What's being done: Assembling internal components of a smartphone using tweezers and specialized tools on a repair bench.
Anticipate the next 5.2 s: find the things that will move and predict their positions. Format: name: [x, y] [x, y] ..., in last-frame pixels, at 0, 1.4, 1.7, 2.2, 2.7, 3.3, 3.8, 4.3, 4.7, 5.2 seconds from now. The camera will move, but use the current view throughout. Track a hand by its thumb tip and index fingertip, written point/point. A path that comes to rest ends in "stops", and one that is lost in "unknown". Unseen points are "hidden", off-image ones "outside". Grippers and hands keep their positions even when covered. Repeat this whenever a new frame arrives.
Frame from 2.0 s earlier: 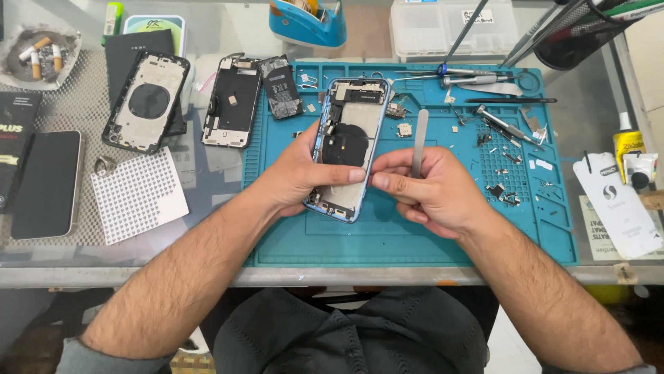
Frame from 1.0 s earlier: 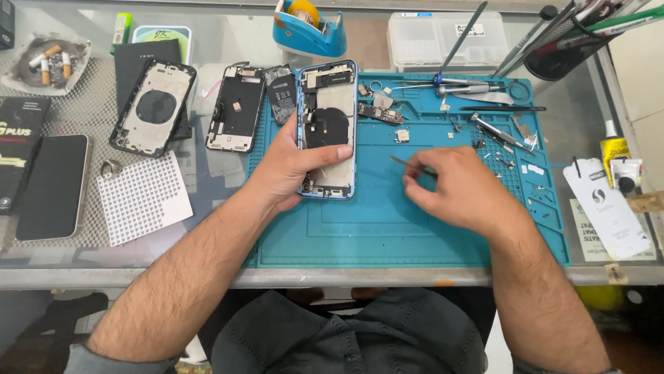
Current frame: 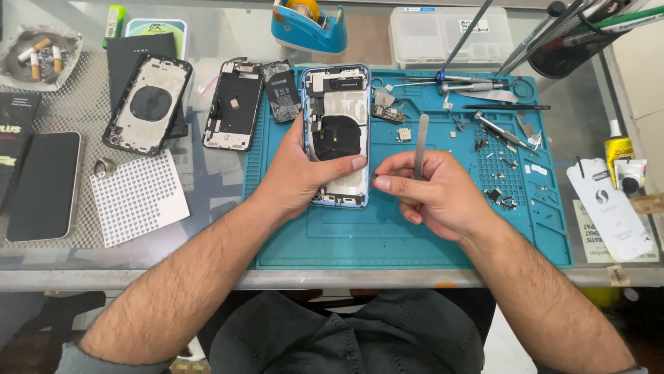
blue phone housing: [337, 136] [334, 132] [330, 130] [317, 121] [322, 125] [337, 138] [342, 143] [344, 146] stops
silver metal tweezers: [420, 149] [413, 146] [420, 150] [411, 179] [404, 178] [518, 82] [530, 92] hidden hidden hidden
left hand: [357, 162]/[339, 119] [360, 157]/[334, 109] [359, 155]/[329, 105] [352, 144]/[319, 104] [354, 145]/[322, 104] [330, 122]/[340, 103] [310, 103]/[368, 111] [314, 111]/[369, 122] [321, 112]/[364, 119] [324, 120]/[364, 122]
right hand: [380, 185]/[380, 175] [378, 179]/[373, 174] [376, 174]/[375, 168] [382, 191]/[368, 160] [378, 196]/[364, 154] [523, 88]/[512, 77] [534, 94]/[520, 90] [485, 106]/[485, 94] [478, 120]/[473, 111] [451, 153]/[446, 147]

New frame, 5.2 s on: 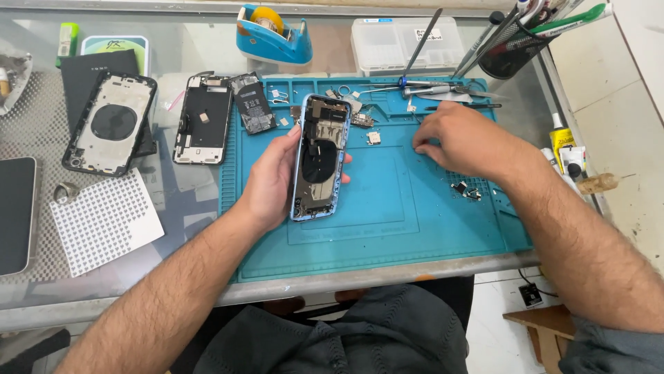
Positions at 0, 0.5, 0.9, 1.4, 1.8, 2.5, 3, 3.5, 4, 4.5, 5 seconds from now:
blue phone housing: [321, 157] [320, 157] [332, 166] [338, 169] [343, 169] [347, 171] [350, 173] [349, 173] [340, 171] stops
left hand: [298, 128]/[337, 128] [300, 128]/[338, 130] [333, 141]/[339, 126] [337, 153]/[335, 128] [344, 159]/[342, 128] [347, 166]/[344, 131] [350, 171]/[345, 131] [352, 170]/[346, 132] [340, 155]/[337, 131] [339, 155]/[339, 130] [336, 162]/[337, 133]
right hand: [420, 152]/[415, 147] [404, 153]/[413, 153] [368, 182]/[364, 168] [358, 179]/[355, 168] [359, 184]/[374, 174] [358, 184]/[378, 173] [356, 185]/[378, 177] [352, 184]/[379, 174] [352, 182]/[372, 173] [356, 181]/[356, 171] [352, 185]/[350, 183]

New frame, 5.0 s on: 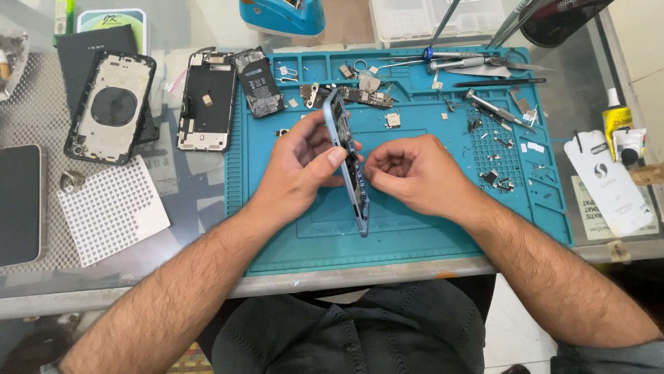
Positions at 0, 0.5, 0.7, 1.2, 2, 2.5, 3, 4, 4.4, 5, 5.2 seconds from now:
blue phone housing: [348, 161] [346, 164] [345, 164] [334, 155] [339, 159] [346, 164] [350, 165] [340, 157] stops
left hand: [346, 152]/[349, 117] [345, 155]/[352, 119] [344, 156]/[349, 120] [321, 138]/[335, 108] [329, 149]/[343, 112] [342, 157]/[351, 116] [347, 159]/[354, 116] [334, 141]/[344, 115] [334, 139]/[342, 118] [335, 139]/[346, 114] [335, 139]/[347, 111]
right hand: [365, 174]/[362, 172] [363, 174]/[359, 174] [362, 174]/[359, 173] [365, 175]/[357, 160] [373, 173]/[366, 164] [371, 179]/[366, 170] [369, 182]/[365, 173] [455, 149]/[448, 148] [449, 154]/[450, 159] [427, 147]/[434, 150] [407, 161]/[406, 152]

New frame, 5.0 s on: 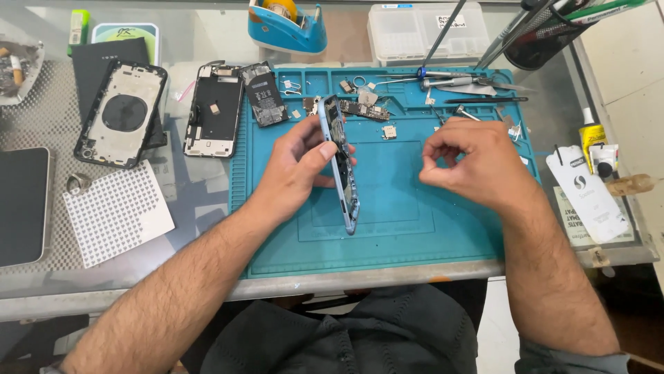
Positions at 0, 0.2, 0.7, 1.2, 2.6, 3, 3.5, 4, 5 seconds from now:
blue phone housing: [339, 164] [341, 165] [342, 167] [344, 165] [358, 171] [356, 170] [357, 171] [359, 172] [350, 170]
left hand: [338, 146]/[347, 125] [338, 147]/[348, 122] [341, 149]/[351, 122] [344, 152]/[350, 120] [360, 164]/[357, 124] [357, 158]/[357, 124] [358, 156]/[359, 126] [361, 160]/[362, 130] [352, 155]/[356, 132]
right hand: [421, 157]/[427, 160] [402, 170]/[402, 161] [386, 173]/[387, 156] [382, 180]/[372, 172] [371, 191]/[393, 174] [371, 192]/[394, 173] [371, 194]/[392, 174] [368, 197]/[390, 178] [365, 196]/[385, 178]

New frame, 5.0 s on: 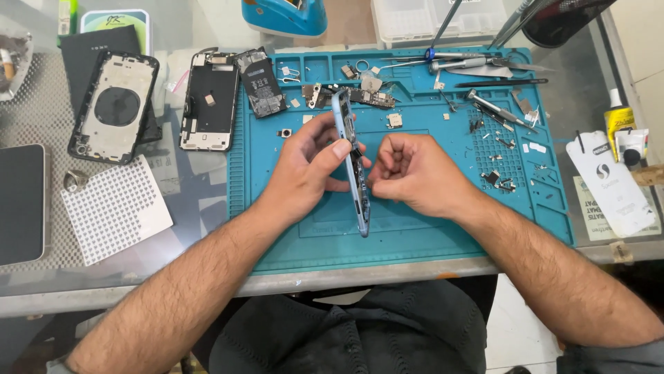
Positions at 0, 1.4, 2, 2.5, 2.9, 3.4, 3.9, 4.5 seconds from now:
blue phone housing: [352, 162] [343, 158] [329, 146] [335, 155] [337, 156] [341, 160] stops
left hand: [353, 147]/[359, 120] [336, 148]/[341, 112] [319, 135]/[330, 98] [326, 147]/[341, 103] [330, 150]/[343, 103] [335, 153]/[346, 109] stops
right hand: [369, 188]/[391, 169] [364, 174]/[365, 172] [362, 176]/[359, 165] [371, 173]/[364, 166] [368, 177]/[363, 166] [370, 182]/[365, 172] [367, 184]/[365, 172] [367, 188]/[364, 175]

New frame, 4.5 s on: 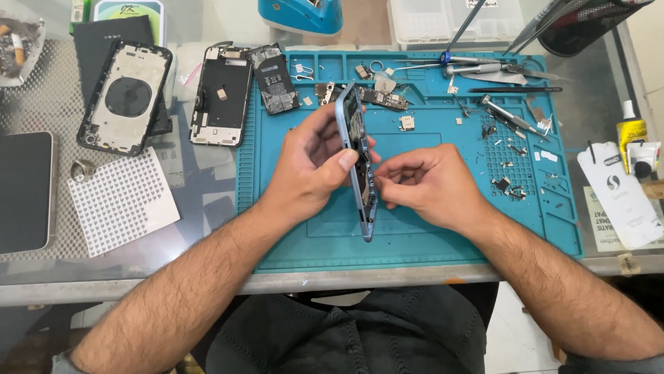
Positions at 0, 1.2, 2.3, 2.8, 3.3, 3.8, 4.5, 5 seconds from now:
blue phone housing: [357, 162] [358, 165] [357, 162] [353, 161] [343, 151] stops
thin black spudger tool: [515, 89] [515, 89] [515, 89] [515, 89] [515, 89] [516, 92] [566, 80] [522, 156]
left hand: [353, 153]/[362, 113] [357, 153]/[364, 115] [353, 151]/[365, 112] [348, 148]/[363, 111] [330, 127]/[352, 118] [334, 134]/[357, 117] stops
right hand: [377, 189]/[375, 176] [376, 192]/[373, 182] [378, 190]/[378, 182] [383, 188]/[380, 180] [495, 94]/[490, 79] [501, 100]/[495, 89] [539, 80]/[529, 65] [516, 168]/[505, 147]

